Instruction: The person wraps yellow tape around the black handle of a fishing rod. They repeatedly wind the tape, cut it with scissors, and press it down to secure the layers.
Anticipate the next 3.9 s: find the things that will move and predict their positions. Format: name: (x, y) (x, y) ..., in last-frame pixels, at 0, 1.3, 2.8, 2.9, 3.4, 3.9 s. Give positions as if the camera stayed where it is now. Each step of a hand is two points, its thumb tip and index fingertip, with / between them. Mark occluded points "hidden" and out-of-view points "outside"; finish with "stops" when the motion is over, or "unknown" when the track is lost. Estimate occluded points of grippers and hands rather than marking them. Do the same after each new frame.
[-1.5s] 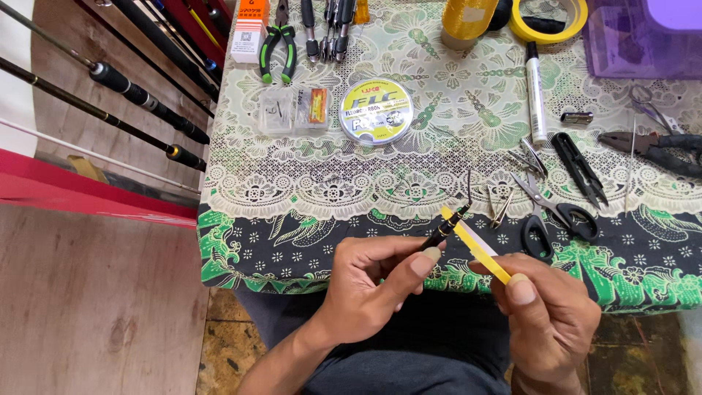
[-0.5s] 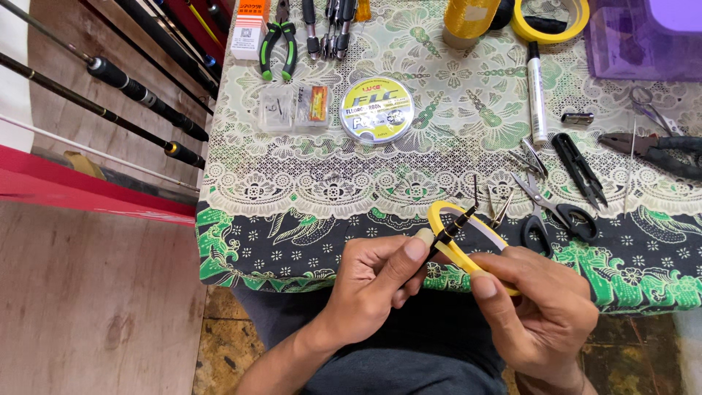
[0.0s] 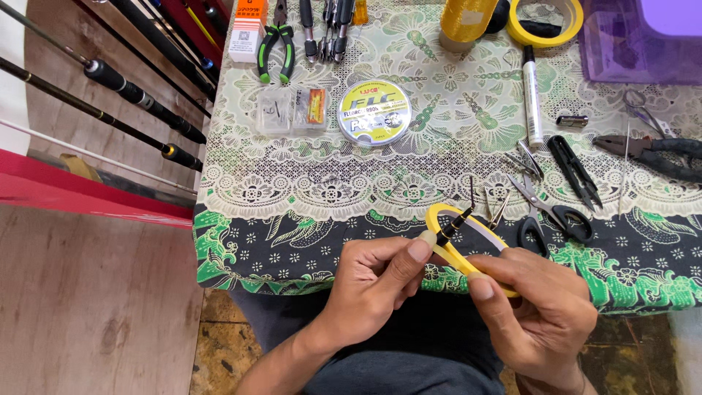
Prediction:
narrow yellow tape roll: (473, 249) (488, 231) (493, 244) (495, 245) (485, 242) (474, 245)
black telescopic fishing rod: (434, 244) (427, 240) (429, 242) (427, 240) (427, 251) (435, 259)
left hand: (423, 244)/(445, 268) (416, 230)/(445, 267) (428, 267)/(428, 238) (426, 264)/(429, 233) (432, 272)/(413, 259) (434, 276)/(437, 280)
right hand: (476, 277)/(466, 268) (468, 246)/(470, 252) (473, 261)/(475, 272) (474, 264)/(478, 272) (467, 258)/(470, 269) (458, 262)/(460, 272)

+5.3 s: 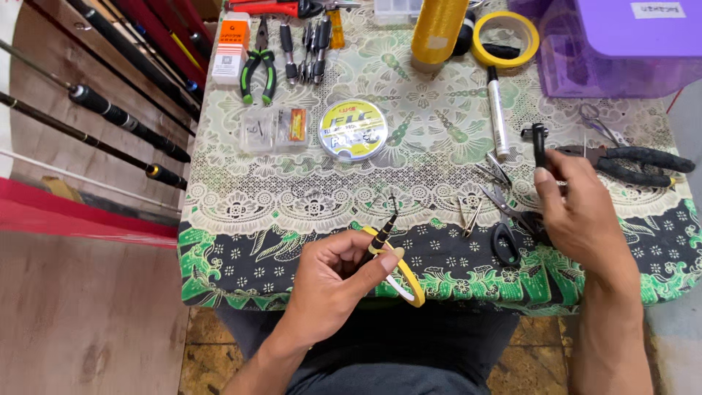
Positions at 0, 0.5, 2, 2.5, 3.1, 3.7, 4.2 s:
narrow yellow tape roll: (394, 268) (392, 264) (392, 263) (449, 229) (429, 208) (450, 198) (453, 230)
black telescopic fishing rod: (373, 249) (374, 253) (373, 258) (370, 255) (372, 271) (375, 279) (392, 249)
black thread snips: (541, 160) (488, 187) (532, 179) stops
left hand: (396, 259)/(387, 266) (399, 261)/(387, 266) (397, 265)/(396, 265) (372, 265)/(379, 264) (385, 282)/(383, 261) (344, 306)/(357, 298) (407, 260)/(414, 262)
right hand: (541, 174)/(544, 153) (496, 200)/(469, 166) (431, 280)/(406, 236) (462, 249)/(457, 273) (396, 251)/(419, 240) (413, 243)/(465, 241) (487, 253)/(451, 240)

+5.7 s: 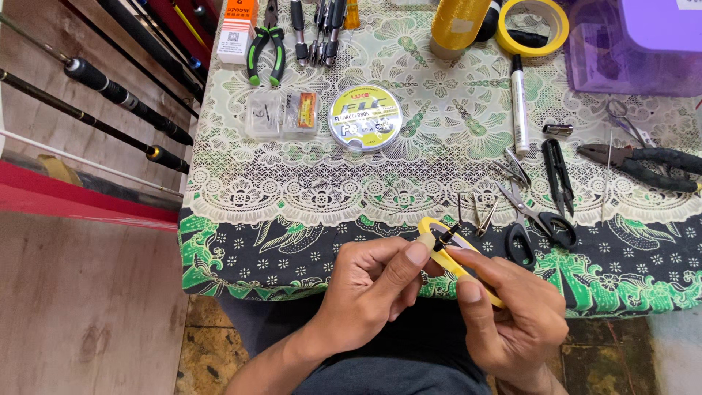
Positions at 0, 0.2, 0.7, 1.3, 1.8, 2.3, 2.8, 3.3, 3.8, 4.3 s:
narrow yellow tape roll: (460, 260) (460, 260) (462, 258) (473, 243) (480, 240) (481, 245) (473, 247) (475, 245) (471, 242) (421, 245)
black telescopic fishing rod: (422, 255) (423, 255) (423, 254) (421, 248) (412, 260) (430, 259) (428, 265) (426, 256) (421, 249) (379, 231)
left hand: (419, 247)/(440, 278) (424, 249)/(440, 280) (423, 246)/(437, 280) (419, 238)/(419, 288) (439, 276)/(425, 254) (433, 277)/(417, 278) (425, 270)/(445, 290) (437, 269)/(427, 254) (444, 259)/(438, 252) (405, 234)/(407, 235)
right hand: (465, 282)/(458, 250) (463, 280)/(457, 248) (461, 277)/(459, 246) (458, 262)/(459, 255) (468, 253)/(465, 266) (468, 263)/(466, 270) (460, 267)/(458, 275) (460, 263)/(455, 271) (460, 262)/(448, 262) (553, 179)/(582, 149)

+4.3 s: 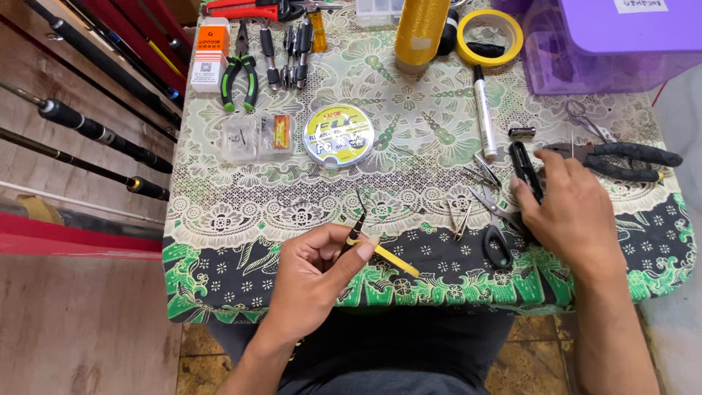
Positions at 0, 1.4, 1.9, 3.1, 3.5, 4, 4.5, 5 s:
narrow yellow tape roll: (387, 256) (398, 257) (401, 258) (388, 262) (401, 217) (417, 217) (450, 195) (439, 221)
black telescopic fishing rod: (347, 246) (362, 252) (365, 252) (353, 258) (352, 271) (358, 281) (368, 281) (366, 299)
black thread snips: (526, 173) (442, 188) (424, 191) (514, 187) stops
left hand: (371, 246)/(374, 247) (391, 253)/(385, 254) (392, 254)/(391, 252) (381, 261)/(367, 254) (331, 238)/(363, 220) (333, 244)/(375, 235) (319, 302)/(355, 331) (396, 324)/(390, 277)
right hand: (515, 181)/(540, 151) (435, 207)/(428, 160) (392, 229)/(405, 186) (387, 286)/(378, 285) (367, 261)/(414, 244) (390, 257)/(433, 251) (421, 223)/(469, 223) (404, 265)/(457, 260)

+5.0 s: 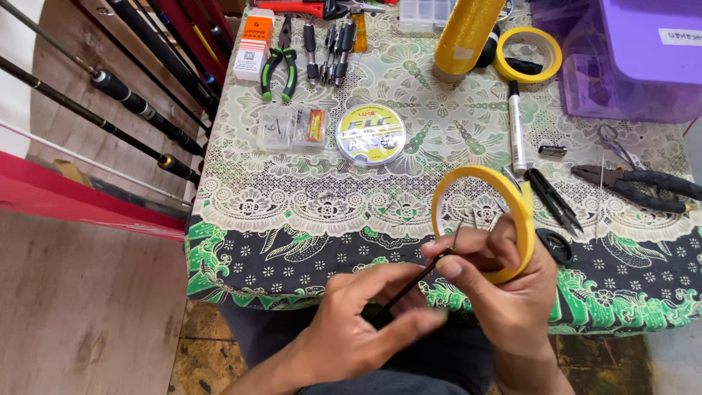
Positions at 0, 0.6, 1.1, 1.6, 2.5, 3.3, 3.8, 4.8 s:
narrow yellow tape roll: (483, 224) (474, 257) (454, 257) (454, 255) (468, 248) (466, 250) (462, 251) (419, 258)
black telescopic fishing rod: (404, 292) (412, 261) (418, 261) (419, 261) (418, 255) (417, 266) (419, 268) (390, 250)
left hand: (435, 318)/(428, 273) (427, 260)/(425, 239) (426, 265)/(426, 241) (424, 264)/(428, 246) (417, 273)/(427, 248) (421, 274)/(412, 274) (429, 280)/(422, 275) (416, 255)/(412, 260)
right hand: (443, 263)/(497, 263) (508, 284)/(484, 264) (475, 279)/(455, 263) (474, 274)/(458, 259) (462, 259)/(460, 259) (456, 261)/(456, 264) (453, 260)/(450, 263) (549, 210)/(568, 182)

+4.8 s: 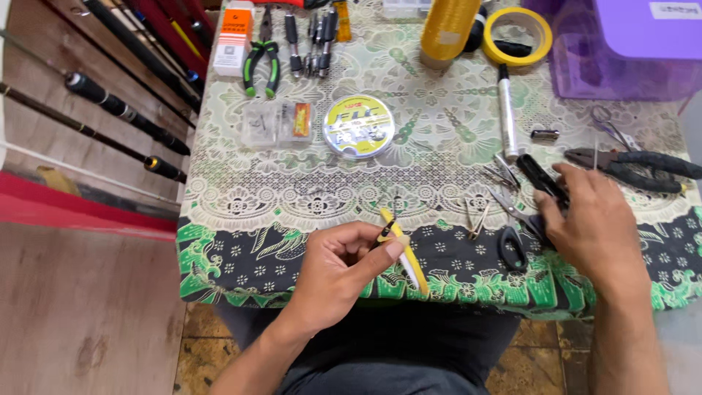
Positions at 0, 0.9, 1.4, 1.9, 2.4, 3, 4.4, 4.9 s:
narrow yellow tape roll: (405, 251) (402, 254) (401, 250) (394, 249) (434, 214) (426, 223) (449, 236) (429, 255)
black telescopic fishing rod: (375, 244) (377, 253) (378, 255) (379, 257) (386, 259) (402, 277) (381, 262) (378, 261)
black thread snips: (545, 184) (463, 189) (486, 183) (528, 181) stops
left hand: (401, 248)/(398, 253) (408, 256)/(407, 254) (410, 254)/(410, 255) (408, 257)/(406, 260) (396, 268)/(380, 265) (406, 291)/(406, 288) (393, 265)/(393, 243) (388, 263)/(376, 238)
right hand: (540, 195)/(559, 165) (444, 219)/(454, 179) (450, 209)/(474, 182) (495, 203)/(501, 181) (426, 257)/(453, 248) (412, 272)/(456, 252) (489, 252)/(466, 266) (451, 286)/(438, 266)

